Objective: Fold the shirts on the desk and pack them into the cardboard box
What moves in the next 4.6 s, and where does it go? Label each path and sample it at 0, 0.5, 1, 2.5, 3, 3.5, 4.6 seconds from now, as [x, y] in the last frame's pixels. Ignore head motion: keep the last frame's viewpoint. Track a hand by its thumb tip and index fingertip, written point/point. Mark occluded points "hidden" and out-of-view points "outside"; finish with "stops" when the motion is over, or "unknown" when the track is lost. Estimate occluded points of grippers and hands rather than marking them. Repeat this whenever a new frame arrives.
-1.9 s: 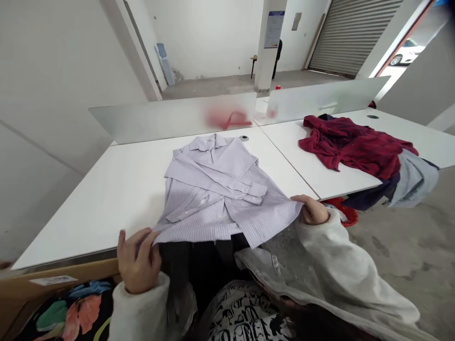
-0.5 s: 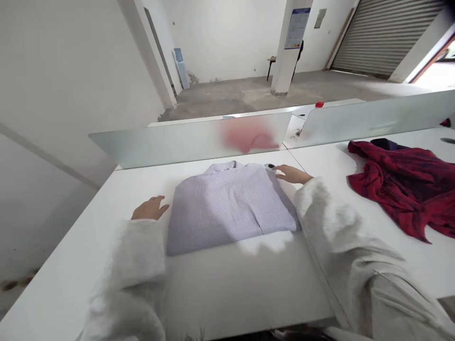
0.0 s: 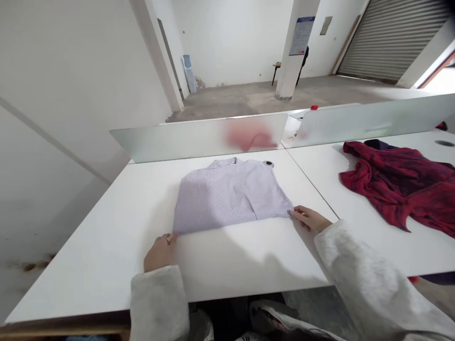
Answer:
lavender striped shirt: [229, 196] [234, 205] [238, 244] [233, 237] [230, 236] [239, 234] [257, 218]
left hand: [176, 231]/[172, 236] [180, 234]/[178, 239] [168, 280]/[168, 275] [204, 193]/[204, 192] [192, 194]/[188, 196] [194, 275]/[196, 247] [220, 255]/[209, 235]
right hand: [290, 212]/[294, 215] [296, 220]/[303, 222] [324, 244]/[318, 230] [262, 185]/[256, 179] [262, 183]/[260, 177] [277, 272]/[268, 244] [327, 246]/[323, 230]

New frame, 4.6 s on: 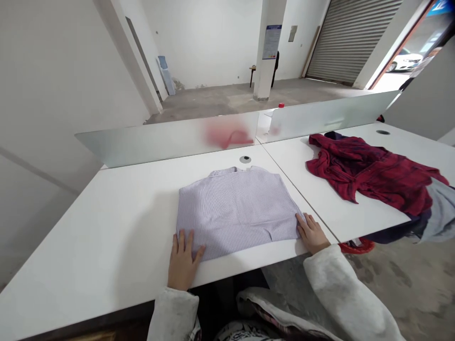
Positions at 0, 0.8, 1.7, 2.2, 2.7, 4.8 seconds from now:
lavender striped shirt: [237, 210] [238, 211] [230, 215] [231, 214] [229, 212] [193, 219]
left hand: [202, 248]/[191, 231] [180, 237]/[181, 244] [304, 235]/[302, 232] [308, 234]/[303, 225] [284, 206]/[285, 205] [152, 235]/[154, 229]
right hand: [299, 226]/[295, 213] [298, 214]/[299, 211] [275, 184]/[281, 185] [272, 185]/[277, 185] [272, 177]/[277, 179] [206, 238]/[201, 220]

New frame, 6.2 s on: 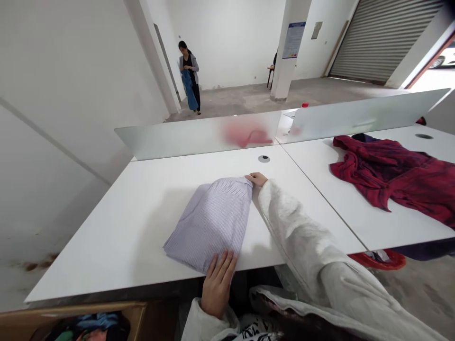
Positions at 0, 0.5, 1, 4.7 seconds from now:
lavender striped shirt: [213, 224] [221, 225] [225, 229] [111, 323]
left hand: [226, 271]/[237, 258] [257, 274]/[258, 257] [184, 265]/[185, 254] unknown
right hand: [243, 176]/[249, 181] [244, 173]/[247, 170] [266, 214]/[267, 217] [142, 252]/[139, 262]

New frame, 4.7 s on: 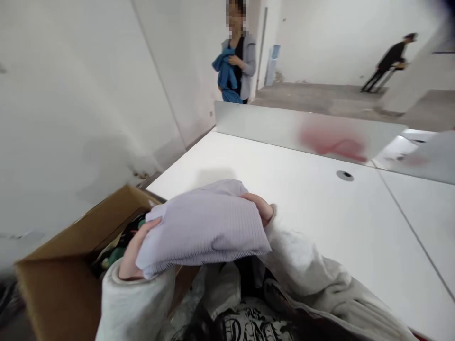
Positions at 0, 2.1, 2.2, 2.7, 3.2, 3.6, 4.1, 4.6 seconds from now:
lavender striped shirt: [206, 225] [134, 257] [132, 257] [136, 257] [127, 256] [127, 256] hidden hidden
right hand: [226, 196]/[223, 201] [149, 234]/[148, 228] [146, 239]/[141, 235] [154, 248]/[149, 246] [150, 243]/[142, 244] [225, 196]/[218, 194] [387, 228]/[377, 223] outside

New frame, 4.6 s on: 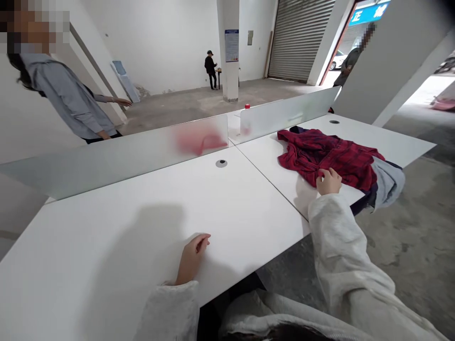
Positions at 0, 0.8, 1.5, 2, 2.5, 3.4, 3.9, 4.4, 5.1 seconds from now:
red plaid shirt: [328, 158] [327, 155] [295, 176] [291, 170] [235, 219] [195, 244] [198, 259] [198, 248] [220, 246]
left hand: [207, 239]/[211, 238] [213, 224]/[216, 224] [264, 212]/[265, 203] [243, 193]/[248, 191] unknown
right hand: [316, 176]/[320, 168] [298, 152]/[293, 150] [312, 171]/[329, 169] [307, 147]/[307, 149] [279, 206]/[271, 191] [258, 203]/[254, 207] [218, 201]/[214, 190] [230, 171]/[227, 170] [201, 211]/[210, 214]

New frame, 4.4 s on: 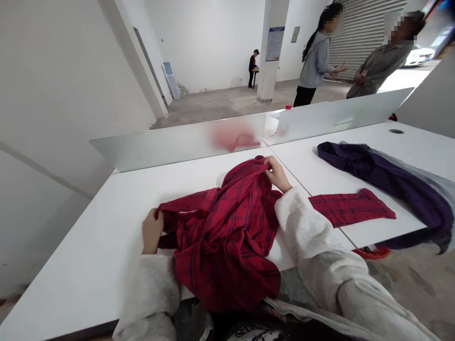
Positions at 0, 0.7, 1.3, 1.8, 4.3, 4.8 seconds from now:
red plaid shirt: [229, 232] [254, 236] [257, 224] [243, 212] hidden hidden
left hand: [164, 210]/[165, 209] [238, 241]/[242, 233] [207, 208]/[205, 193] [181, 187]/[183, 185] unknown
right hand: [265, 168]/[262, 167] [232, 201]/[238, 206] [259, 172]/[246, 174] [273, 154]/[265, 153] unknown

